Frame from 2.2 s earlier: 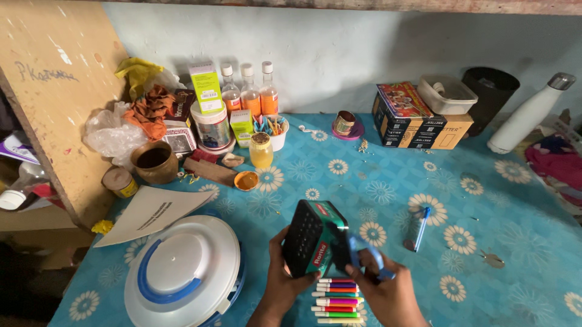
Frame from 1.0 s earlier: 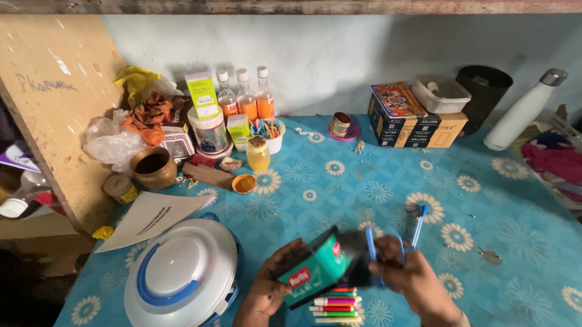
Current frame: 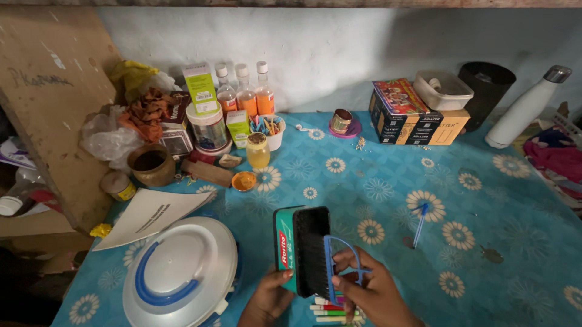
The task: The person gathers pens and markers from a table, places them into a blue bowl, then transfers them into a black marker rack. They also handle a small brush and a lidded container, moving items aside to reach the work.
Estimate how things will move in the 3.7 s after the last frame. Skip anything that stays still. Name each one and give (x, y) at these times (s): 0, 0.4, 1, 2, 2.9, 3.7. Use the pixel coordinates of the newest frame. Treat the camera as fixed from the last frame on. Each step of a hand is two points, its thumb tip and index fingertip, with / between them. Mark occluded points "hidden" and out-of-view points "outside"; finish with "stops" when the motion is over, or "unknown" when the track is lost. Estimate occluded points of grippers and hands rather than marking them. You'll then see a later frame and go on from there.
black and teal marker rack: (300, 250) (301, 249) (311, 252) (308, 248) (270, 225) (271, 229)
small blue hand brush: (328, 266) (335, 262) (340, 254) (329, 248) (343, 240) (354, 198)
left hand: (289, 272)/(306, 254) (290, 267)/(302, 249) (292, 264)/(305, 247) (282, 273)/(312, 254) (253, 243)/(261, 228) (253, 244)/(262, 230)
right hand: (336, 282)/(334, 259) (342, 272)/(342, 259) (350, 264)/(351, 252) (318, 296)/(333, 255) (361, 240)/(356, 239) (358, 193)/(359, 192)

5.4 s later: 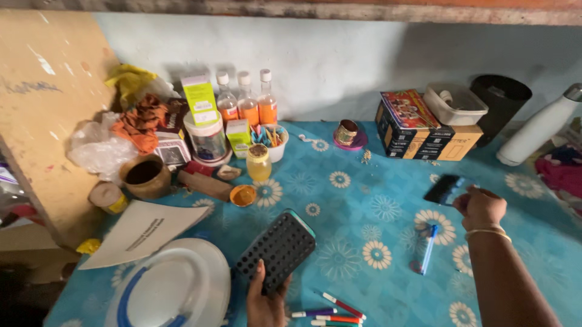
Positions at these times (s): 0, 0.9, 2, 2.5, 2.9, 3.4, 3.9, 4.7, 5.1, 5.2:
small blue hand brush: (447, 190) (428, 230) (397, 234) (464, 196) (378, 198) (429, 261) (453, 320) (412, 321) (484, 286) (447, 307)
right hand: (460, 187)/(457, 188) (438, 243)/(439, 233) (411, 248)/(406, 243) (472, 190)/(470, 190) (394, 193)/(396, 201) (460, 253)/(455, 251) (484, 300)/(474, 302) (444, 302)/(435, 301) (510, 290)/(503, 286) (483, 299)/(470, 296)

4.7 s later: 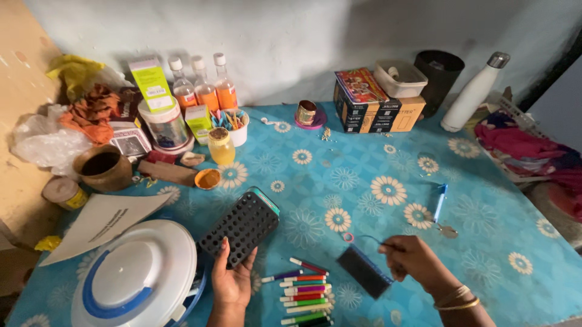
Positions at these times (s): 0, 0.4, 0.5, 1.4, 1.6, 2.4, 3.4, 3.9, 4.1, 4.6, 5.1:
black and teal marker rack: (240, 227) (242, 227) (243, 226) (260, 235) (275, 238) (304, 223) (299, 224) (295, 228) stops
small blue hand brush: (367, 267) (423, 228) (395, 251) (407, 242) (377, 238) stops
round blue container with white lid: (135, 276) (135, 276) (135, 276) (135, 276) (135, 276) (135, 276) (144, 273) (149, 273) (149, 275) (171, 271) (190, 265)
left hand: (223, 243)/(230, 231) (225, 242)/(232, 231) (226, 242)/(232, 232) (243, 237)/(236, 233) (254, 239)/(244, 227) (258, 239)/(252, 226) (102, 268)/(60, 276) (129, 271)/(67, 284) (124, 276)/(71, 285) (137, 280)/(108, 277) (137, 279)/(126, 266)
right hand: (394, 248)/(387, 249) (445, 229)/(440, 227) (424, 240)/(415, 240) (370, 235)/(377, 208) (300, 266)/(310, 208) (316, 245)/(316, 200) (325, 218)/(327, 204) (306, 230)/(308, 213) (271, 253)/(269, 233) (199, 259)/(211, 224) (222, 247)/(227, 219)

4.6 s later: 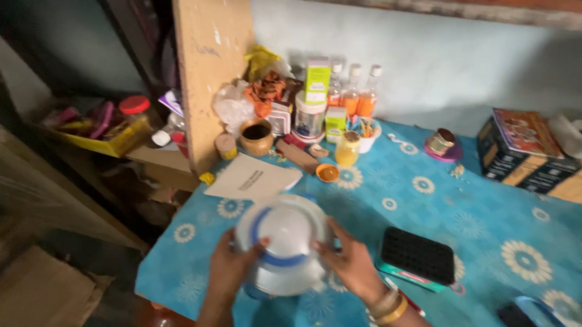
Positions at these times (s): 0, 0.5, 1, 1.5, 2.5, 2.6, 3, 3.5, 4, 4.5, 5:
round blue container with white lid: (285, 243) (299, 245) (301, 246) (310, 252) (309, 265) stops
left hand: (267, 238)/(244, 225) (268, 237)/(256, 223) (279, 280)/(252, 260) (255, 272)/(251, 254) (252, 259)/(252, 253) (252, 261)/(253, 253) (253, 264)/(258, 251) (261, 277)/(260, 259) (261, 283)/(257, 265) (256, 279)/(254, 265) (264, 284)/(255, 268)
right hand: (317, 244)/(331, 218) (336, 243)/(346, 220) (294, 269)/(294, 232) (338, 218)/(331, 213) (298, 273)/(298, 228) (298, 275)/(304, 232) (284, 253)/(307, 229) (290, 255)/(312, 231) (288, 248)/(311, 228) (285, 244)/(314, 227) (298, 258)/(322, 237)

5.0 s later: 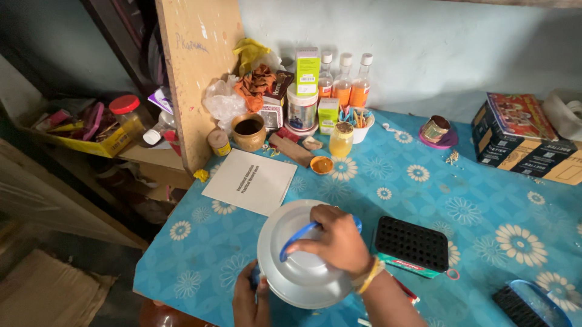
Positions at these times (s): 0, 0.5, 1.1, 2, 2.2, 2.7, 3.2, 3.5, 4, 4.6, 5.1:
black and teal marker rack: (410, 246) (410, 246) (410, 246) (410, 246) (410, 246) (410, 246) (422, 248) (418, 253) (418, 261) stops
round blue container with white lid: (307, 253) (312, 252) (315, 249) (319, 245) (319, 243) (318, 242) (321, 244) (327, 236) (382, 189) (513, 201) (517, 211)
left hand: (263, 278)/(254, 262) (270, 280)/(258, 263) (265, 261)/(260, 250) (264, 250)/(264, 235) (263, 245)/(264, 233) (263, 238)/(261, 230) (265, 234)/(275, 238) (271, 219)/(283, 229) (321, 183)/(333, 195) (449, 187)/(454, 194) (435, 218)/(422, 199)
right hand: (294, 251)/(317, 229) (358, 199)/(348, 211) (366, 188)/(361, 211) (376, 245)/(371, 226) (376, 246)/(372, 227) (377, 251)/(373, 232) (429, 270)/(454, 222) (424, 281)/(443, 233) (452, 274)/(478, 227) (536, 249)/(552, 243) (523, 258)/(528, 258)

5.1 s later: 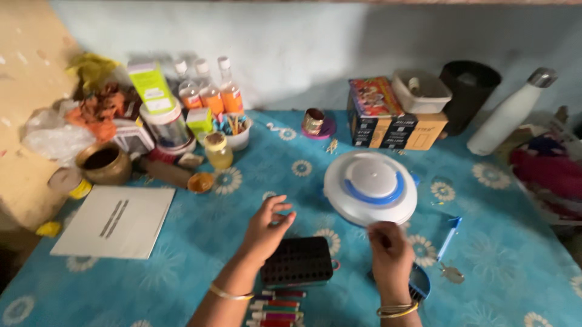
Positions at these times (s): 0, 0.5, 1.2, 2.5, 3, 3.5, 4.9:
bunch of green and black markers: hidden outside outside (261, 234) (272, 226) (267, 231) (276, 232)
left hand: (295, 216)/(285, 198) (238, 292)/(230, 262) (216, 308)/(215, 294) (259, 287)/(241, 241) (258, 287)/(238, 241) (257, 285)/(235, 236) (260, 291)/(237, 239)
right hand: (370, 233)/(375, 231) (347, 264)/(346, 262) outside (261, 239)/(267, 236) (267, 233)/(267, 230) (265, 238)/(266, 235) (269, 232)/(268, 224)

